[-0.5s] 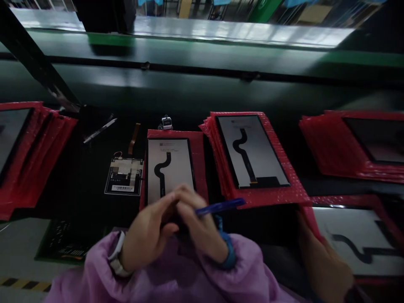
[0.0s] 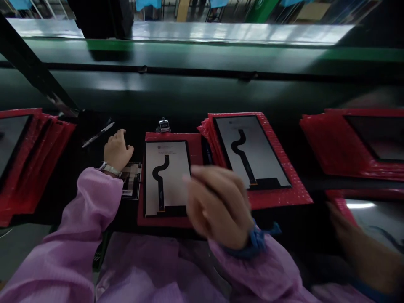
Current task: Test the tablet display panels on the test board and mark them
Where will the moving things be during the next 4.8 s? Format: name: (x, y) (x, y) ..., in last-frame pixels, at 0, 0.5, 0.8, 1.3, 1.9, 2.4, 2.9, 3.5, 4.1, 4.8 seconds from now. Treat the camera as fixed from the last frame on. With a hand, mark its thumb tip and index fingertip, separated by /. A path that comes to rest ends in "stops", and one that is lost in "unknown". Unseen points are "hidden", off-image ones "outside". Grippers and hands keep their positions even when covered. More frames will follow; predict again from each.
orange ribbon cable of the test board: (129, 136) (126, 128) (134, 134) (142, 143) (148, 159) hidden hidden hidden hidden hidden
left hand: (129, 146)/(125, 132) (132, 133)/(136, 138) (137, 137)/(142, 139) (143, 144)/(147, 147) (150, 158)/(151, 163) (152, 164)/(152, 169) (152, 167)/(152, 172) (152, 168)/(153, 172) (153, 167)/(153, 172) (155, 166)/(151, 171)

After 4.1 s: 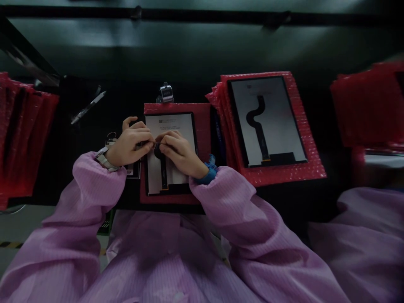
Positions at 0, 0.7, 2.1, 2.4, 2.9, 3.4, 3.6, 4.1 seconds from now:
left hand: (151, 144)/(151, 149) (154, 144)/(150, 148) (124, 168)/(121, 157) (133, 170)/(133, 157) (132, 172)/(136, 165) (129, 173)/(137, 160) (130, 173)/(136, 161) (136, 180)/(145, 165)
right hand: (159, 145)/(162, 153) (157, 145)/(158, 152) (200, 184)/(204, 166) (197, 182)/(199, 166) stops

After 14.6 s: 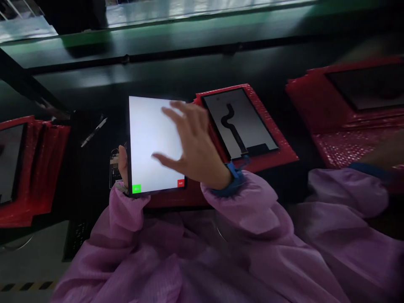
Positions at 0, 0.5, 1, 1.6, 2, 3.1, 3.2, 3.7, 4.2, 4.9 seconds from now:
tablet display panel with black flex cable: (158, 145) (155, 147) (154, 149) (173, 158) (174, 160) (174, 155) (176, 149) (178, 155) (192, 160) (179, 159)
left hand: (121, 145)/(148, 136) (130, 145)/(143, 144) (141, 140)/(143, 146) (156, 158)/(162, 149) (139, 177)/(135, 167) (139, 178)/(139, 170) (138, 177)/(139, 170) (140, 178)/(141, 171) (138, 177)/(141, 175) (148, 183)/(151, 176)
right hand: (154, 149)/(156, 115) (178, 141)/(164, 133) (192, 132)/(180, 115) (183, 154)/(163, 133) (190, 159)/(167, 135) (182, 153)/(165, 132) (185, 153)/(167, 133) (187, 146)/(170, 134) (219, 156)/(189, 147) (197, 156)/(197, 149)

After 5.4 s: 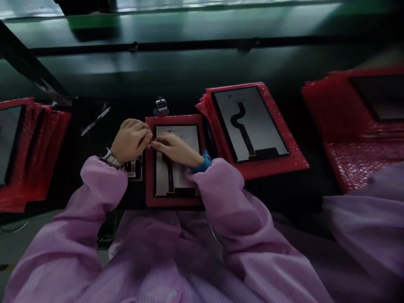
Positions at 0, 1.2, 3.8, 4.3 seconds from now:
left hand: (150, 135)/(150, 138) (120, 124)/(112, 109) outside unknown
right hand: (149, 143)/(154, 151) (172, 137)/(170, 136) (172, 121)/(182, 100) (212, 149)/(207, 139)

